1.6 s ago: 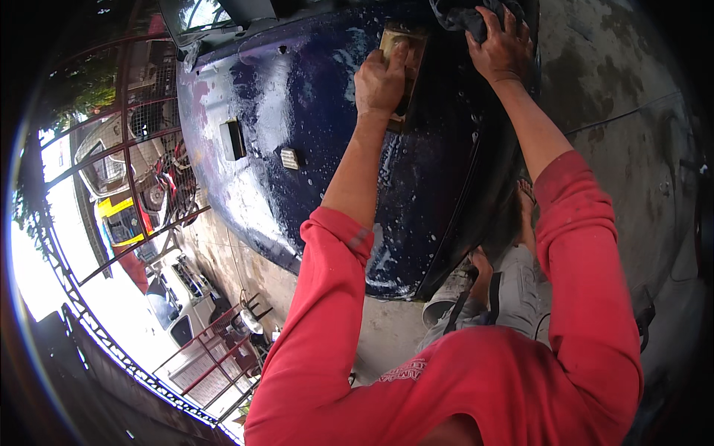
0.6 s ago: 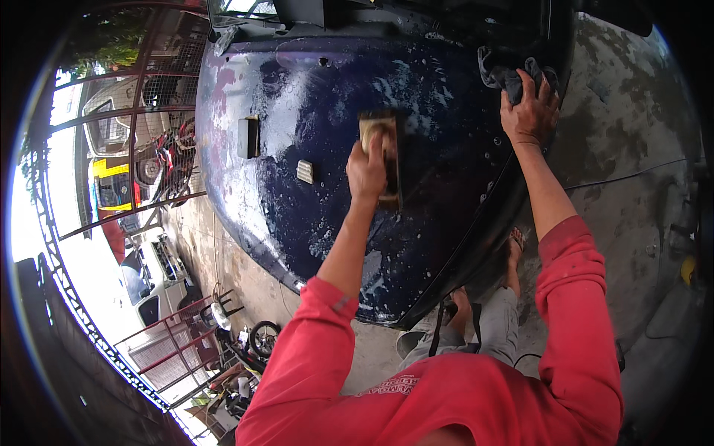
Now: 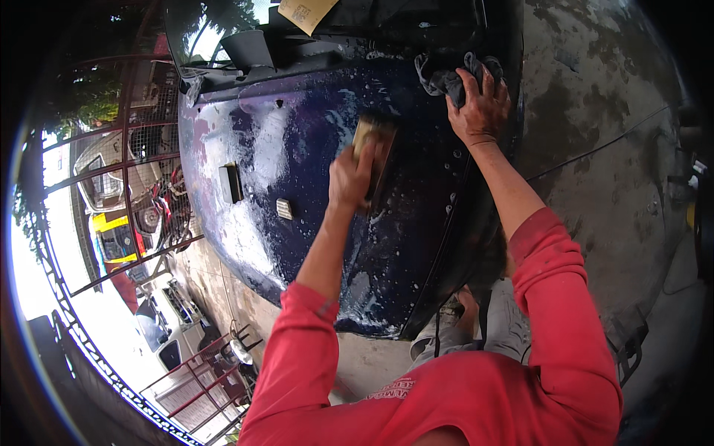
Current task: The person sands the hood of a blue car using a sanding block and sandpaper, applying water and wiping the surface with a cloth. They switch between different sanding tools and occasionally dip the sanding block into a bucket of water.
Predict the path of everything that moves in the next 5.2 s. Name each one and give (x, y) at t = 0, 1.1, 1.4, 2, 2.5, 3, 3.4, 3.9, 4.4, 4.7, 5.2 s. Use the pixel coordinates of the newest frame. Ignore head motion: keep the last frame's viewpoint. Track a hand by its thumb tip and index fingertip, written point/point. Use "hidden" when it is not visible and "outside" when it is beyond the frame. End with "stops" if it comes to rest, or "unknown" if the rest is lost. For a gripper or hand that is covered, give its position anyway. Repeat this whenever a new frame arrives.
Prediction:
wooden-handled sanding block: (371, 162) (383, 99) (437, 132) (356, 106) (340, 98) (332, 95) (327, 104) (328, 103) (344, 94) (416, 132) (395, 160)
dark grey cloth: (453, 78) (367, 154) (376, 165) (395, 152) (365, 225) (343, 267) stops
small white block: (284, 209) (284, 209) (283, 194) (335, 183) hidden hidden hidden hidden hidden hidden hidden
left hand: (372, 151)/(362, 156) (394, 164)/(357, 154) (290, 179)/(274, 183) (409, 173)/(378, 156) (354, 240)/(339, 235) (331, 281)/(319, 284) stops
right hand: (450, 97)/(459, 70) (369, 99)/(391, 76) (425, 131)/(429, 108) (329, 100)/(352, 88) (308, 100)/(333, 81) (301, 100)/(325, 79) (301, 111)/(318, 92) (301, 110)/(318, 90) (321, 100)/(339, 80) (398, 134)/(407, 117) (386, 160)/(388, 144)

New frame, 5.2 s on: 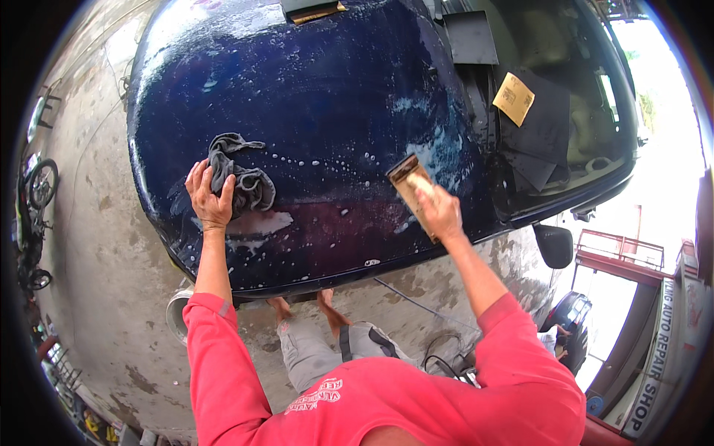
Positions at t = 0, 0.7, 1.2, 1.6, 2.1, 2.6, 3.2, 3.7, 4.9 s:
wooden-handled sanding block: (416, 195) (383, 114) (411, 128) (425, 194) (439, 198) (438, 201) (381, 146) (362, 164) (407, 80)
right hand: (419, 191)/(422, 182) (375, 96)/(391, 103) (407, 112)/(418, 119) (424, 180)/(432, 180) (437, 186)/(444, 190) (436, 192)/(444, 195) (377, 136)/(392, 139) (359, 155)/(370, 153) (396, 63)/(415, 75)

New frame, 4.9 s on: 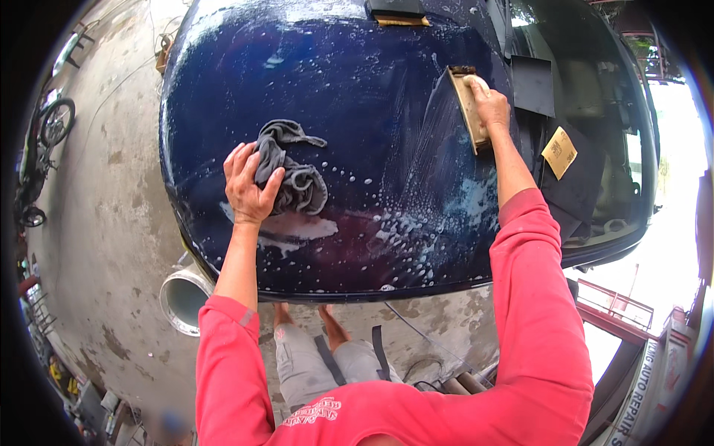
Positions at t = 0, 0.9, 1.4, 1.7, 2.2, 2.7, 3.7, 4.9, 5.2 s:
wooden-handled sanding block: (471, 108) (480, 201) (485, 207) (481, 203) (465, 159) (413, 114) (417, 73) (461, 152) (471, 156)
right hand: (466, 89)/(478, 106) (482, 187)/(486, 189) (488, 194)/(493, 198) (486, 186)/(492, 191) (464, 141)/(473, 151) (403, 91)/(423, 103) (407, 50)/(424, 68) (462, 131)/(473, 143) (471, 145)/(479, 151)

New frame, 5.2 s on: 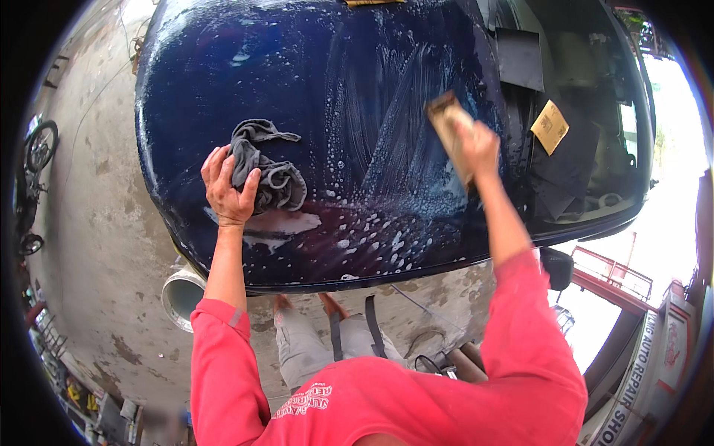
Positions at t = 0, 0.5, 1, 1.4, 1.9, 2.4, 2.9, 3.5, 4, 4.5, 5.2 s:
wooden-handled sanding block: (455, 138) (470, 179) (473, 195) (475, 220) (470, 217) (455, 215) (421, 179) (362, 187) (381, 193) (412, 203) (448, 131)
right hand: (455, 127)/(463, 132) (473, 167)/(477, 169) (476, 181)/(480, 182) (481, 202)/(482, 207) (476, 200)/(477, 204) (460, 199)/(464, 201) (422, 160)/(430, 161) (366, 181)/(364, 170) (378, 182)/(389, 173) (412, 189)/(415, 178) (448, 119)/(457, 123)

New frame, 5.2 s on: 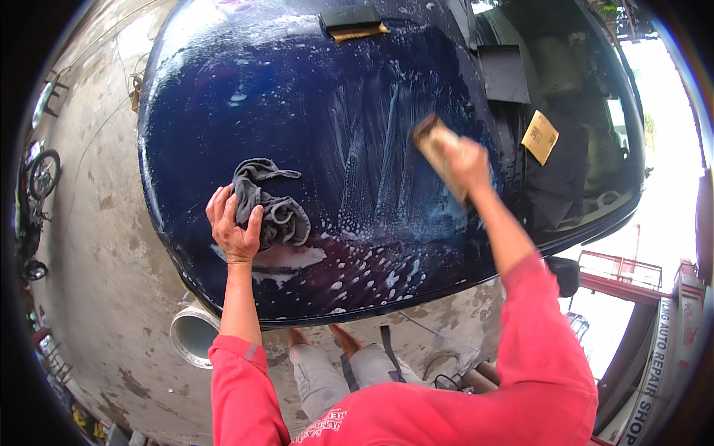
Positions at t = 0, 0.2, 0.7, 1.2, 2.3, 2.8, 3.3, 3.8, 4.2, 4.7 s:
wooden-handled sanding block: (442, 156) (447, 123) (449, 113) (463, 138) (475, 178) (468, 190) (443, 168) (433, 126) (338, 259) (470, 255)
left hand: (259, 205)/(239, 192) (257, 205)/(238, 192) (252, 206)/(234, 193) (252, 206)/(233, 193) (249, 202)/(232, 189) (248, 200)/(230, 187) (251, 198)/(231, 187) (252, 200)/(233, 187) (255, 192)/(233, 179) (345, 266)/(340, 227)
right hand: (440, 144)/(449, 147) (443, 107)/(456, 119) (446, 97)/(456, 110) (460, 131)/(471, 140) (473, 166)/(482, 173) (466, 176)/(474, 181) (437, 154)/(447, 160) (422, 105)/(436, 116) (318, 260)/(328, 247) (475, 244)/(473, 253)

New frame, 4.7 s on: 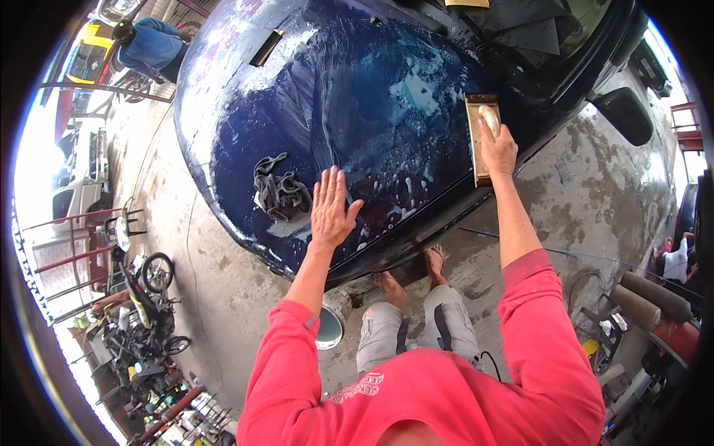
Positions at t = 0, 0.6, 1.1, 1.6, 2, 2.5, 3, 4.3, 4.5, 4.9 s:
wooden-handled sanding block: (484, 136) (480, 134) (478, 129) (478, 129) (479, 131) (484, 134) (493, 135) (291, 285) (288, 309) (326, 323)
dark grey cloth: (280, 190) (280, 190) (280, 190) (280, 190) (280, 190) (277, 183) (312, 197) (339, 200) stops
left hand: (359, 200)/(337, 172) (449, 116)/(422, 83) (431, 139)/(406, 111) (436, 120)/(404, 99) (427, 166)/(406, 135) (310, 185)/(273, 175) (350, 220)/(345, 208) (294, 308)/(285, 297) (287, 328)/(284, 316) (327, 321)/(330, 321)
right hand: (476, 121)/(491, 133) (472, 127)/(484, 138) (471, 127)/(483, 137) (472, 126)/(483, 139) (471, 126)/(484, 137) (477, 121)/(489, 132) (491, 116)/(506, 127) (293, 276)/(293, 282) (290, 291)/(291, 282) (319, 257)/(291, 237)

